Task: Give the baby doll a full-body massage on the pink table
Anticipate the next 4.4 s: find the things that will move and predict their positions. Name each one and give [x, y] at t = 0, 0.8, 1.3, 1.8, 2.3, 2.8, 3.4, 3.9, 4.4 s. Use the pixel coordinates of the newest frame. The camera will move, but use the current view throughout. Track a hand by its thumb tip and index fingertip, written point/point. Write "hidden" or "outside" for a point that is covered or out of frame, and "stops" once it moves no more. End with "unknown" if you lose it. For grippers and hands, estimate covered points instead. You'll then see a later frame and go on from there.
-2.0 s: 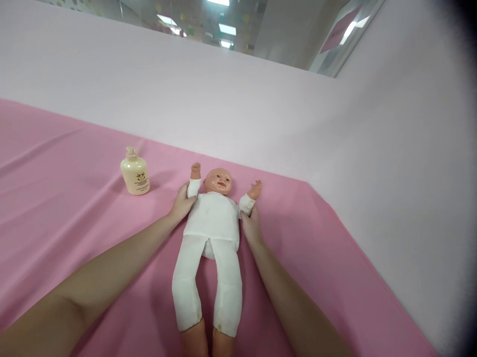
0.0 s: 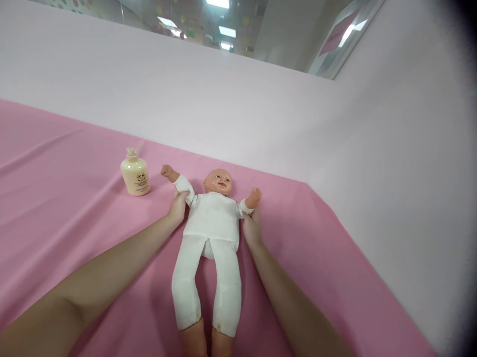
right hand: [243, 210]/[244, 200] [238, 213]/[234, 203] unknown

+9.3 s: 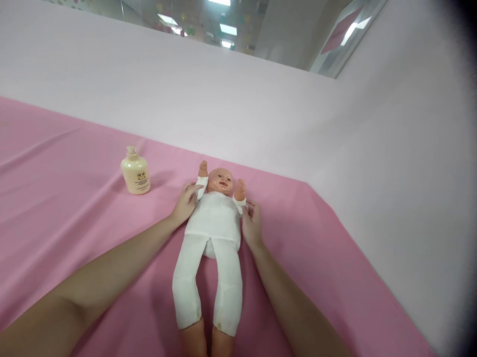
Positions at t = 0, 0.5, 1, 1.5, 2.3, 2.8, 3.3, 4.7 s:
left hand: [195, 194]/[202, 188] [195, 191]/[197, 184] [196, 194]/[199, 188] [195, 195]/[197, 189] [201, 201]/[196, 204] unknown
right hand: [244, 207]/[246, 202] [244, 207]/[244, 203] [241, 210]/[243, 198] [240, 211]/[238, 209] unknown

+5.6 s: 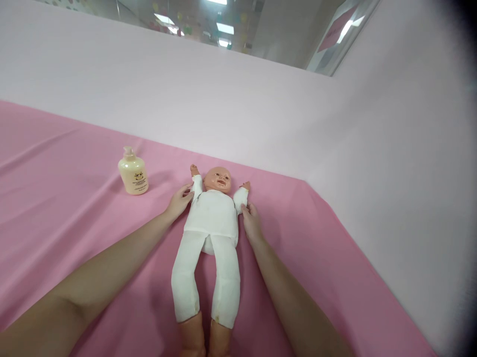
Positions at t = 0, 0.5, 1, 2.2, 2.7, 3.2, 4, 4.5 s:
left hand: [195, 193]/[195, 183] [194, 200]/[193, 193] [192, 200]/[195, 191] [197, 190]/[193, 197] [197, 201]/[194, 201] [200, 198]/[198, 197] [196, 191]/[194, 189] [193, 192]/[193, 185]

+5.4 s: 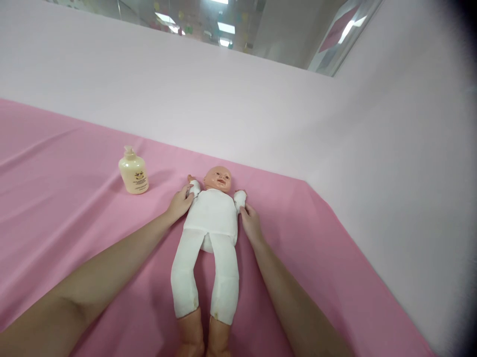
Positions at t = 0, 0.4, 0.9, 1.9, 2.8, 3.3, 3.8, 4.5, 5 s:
left hand: [193, 193]/[194, 186] [193, 194]/[192, 181] [195, 195]/[195, 190] [194, 192]/[197, 183] [193, 197]/[196, 182] [195, 199]/[198, 190] [195, 199]/[202, 192] [196, 191]/[197, 183] [196, 194]/[198, 185]

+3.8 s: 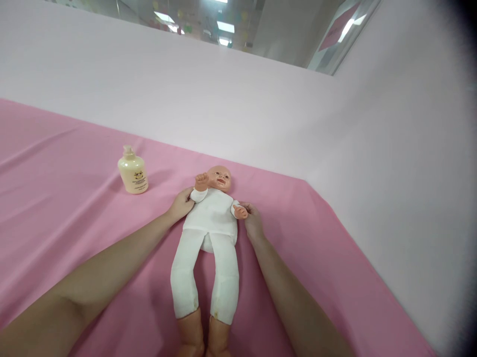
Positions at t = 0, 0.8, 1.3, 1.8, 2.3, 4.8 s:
left hand: [195, 199]/[202, 192] [196, 191]/[197, 183] [195, 194]/[197, 185] [194, 199]/[191, 195] [198, 193]/[195, 189] [198, 199]/[193, 195]
right hand: [236, 207]/[237, 207] [243, 201]/[240, 210] [238, 205]/[236, 203] [239, 205]/[236, 204] [242, 202]/[238, 204] [243, 200]/[242, 197]

